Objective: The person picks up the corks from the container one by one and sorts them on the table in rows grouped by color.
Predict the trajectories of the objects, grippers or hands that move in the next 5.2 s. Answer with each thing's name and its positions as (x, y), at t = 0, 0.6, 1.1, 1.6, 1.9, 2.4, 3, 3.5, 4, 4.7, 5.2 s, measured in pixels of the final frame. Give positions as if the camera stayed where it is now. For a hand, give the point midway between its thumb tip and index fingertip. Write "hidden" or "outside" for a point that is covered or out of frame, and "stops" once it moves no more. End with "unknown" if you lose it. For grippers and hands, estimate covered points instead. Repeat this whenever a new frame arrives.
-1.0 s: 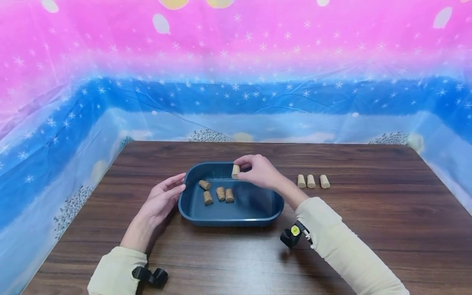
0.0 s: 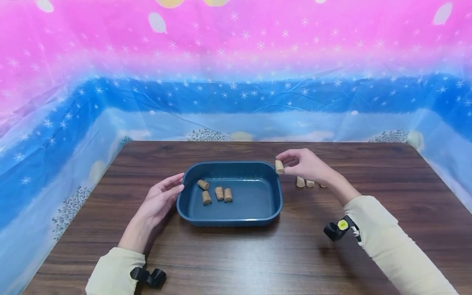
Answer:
light beige cork: (280, 166) (315, 167) (334, 174) (337, 181) stops
right hand: (274, 164) (307, 163) (324, 170) (328, 177) (328, 177) (328, 177) (326, 177) (328, 167) (295, 164) (238, 173) (223, 180)

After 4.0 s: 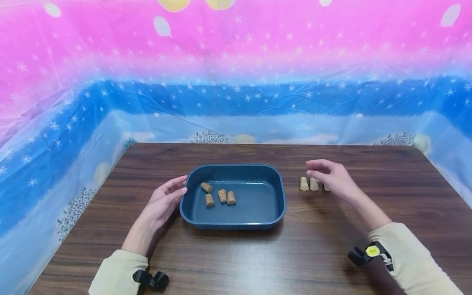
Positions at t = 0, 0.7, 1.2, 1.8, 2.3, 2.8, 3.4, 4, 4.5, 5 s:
dark brown cork: (232, 198) (232, 198) (232, 198) (231, 198) (231, 196) (232, 186) (248, 183) (274, 180) (294, 188) (302, 202)
right hand: (299, 167) (241, 176) (226, 183) (225, 192) (224, 192) (226, 180) (240, 179) (267, 177) (286, 183) (295, 197)

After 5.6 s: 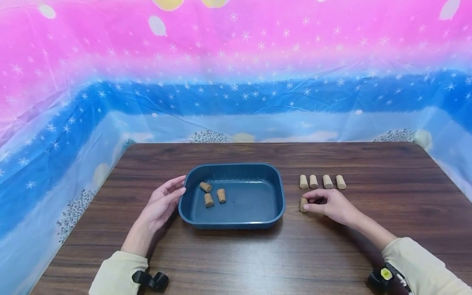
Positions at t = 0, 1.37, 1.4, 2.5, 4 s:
right hand: (296, 199) (296, 199) (296, 199) (292, 190) (214, 186)

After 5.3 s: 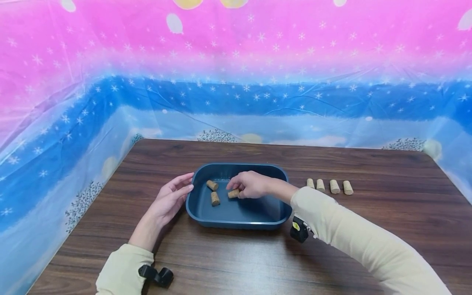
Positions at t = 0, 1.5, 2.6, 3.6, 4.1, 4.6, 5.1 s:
dark brown cork: (234, 193) (270, 183) (309, 193) (325, 207) stops
right hand: (229, 191) (262, 182) (300, 191) (314, 202) stops

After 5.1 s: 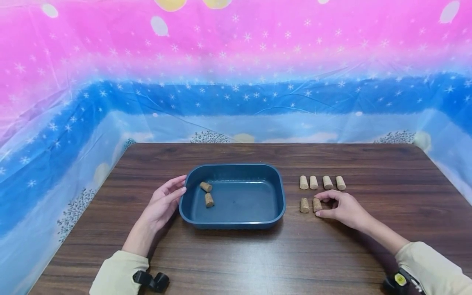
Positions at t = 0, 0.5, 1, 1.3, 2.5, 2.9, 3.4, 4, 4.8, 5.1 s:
dark brown cork: (209, 200) (209, 200) (209, 200) (209, 200) (209, 200) (209, 200) (209, 201) (208, 203) (205, 193) (207, 187)
right hand: (307, 202) (307, 202) (307, 193) (296, 186) (213, 186) (204, 189) (203, 196) (201, 200) (199, 189) (203, 184)

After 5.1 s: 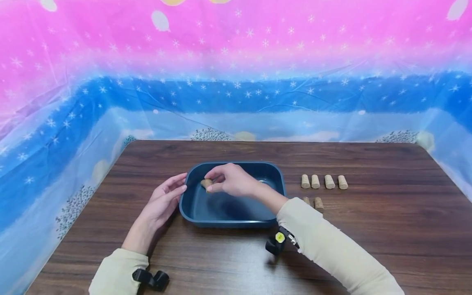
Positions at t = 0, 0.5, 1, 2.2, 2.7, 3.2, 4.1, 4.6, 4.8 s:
dark brown cork: (208, 185) (236, 178) (261, 171) (313, 175) (327, 190) (335, 202) stops
right hand: (204, 182) (231, 175) (255, 167) (304, 172) (317, 184) (325, 195) (324, 197) stops

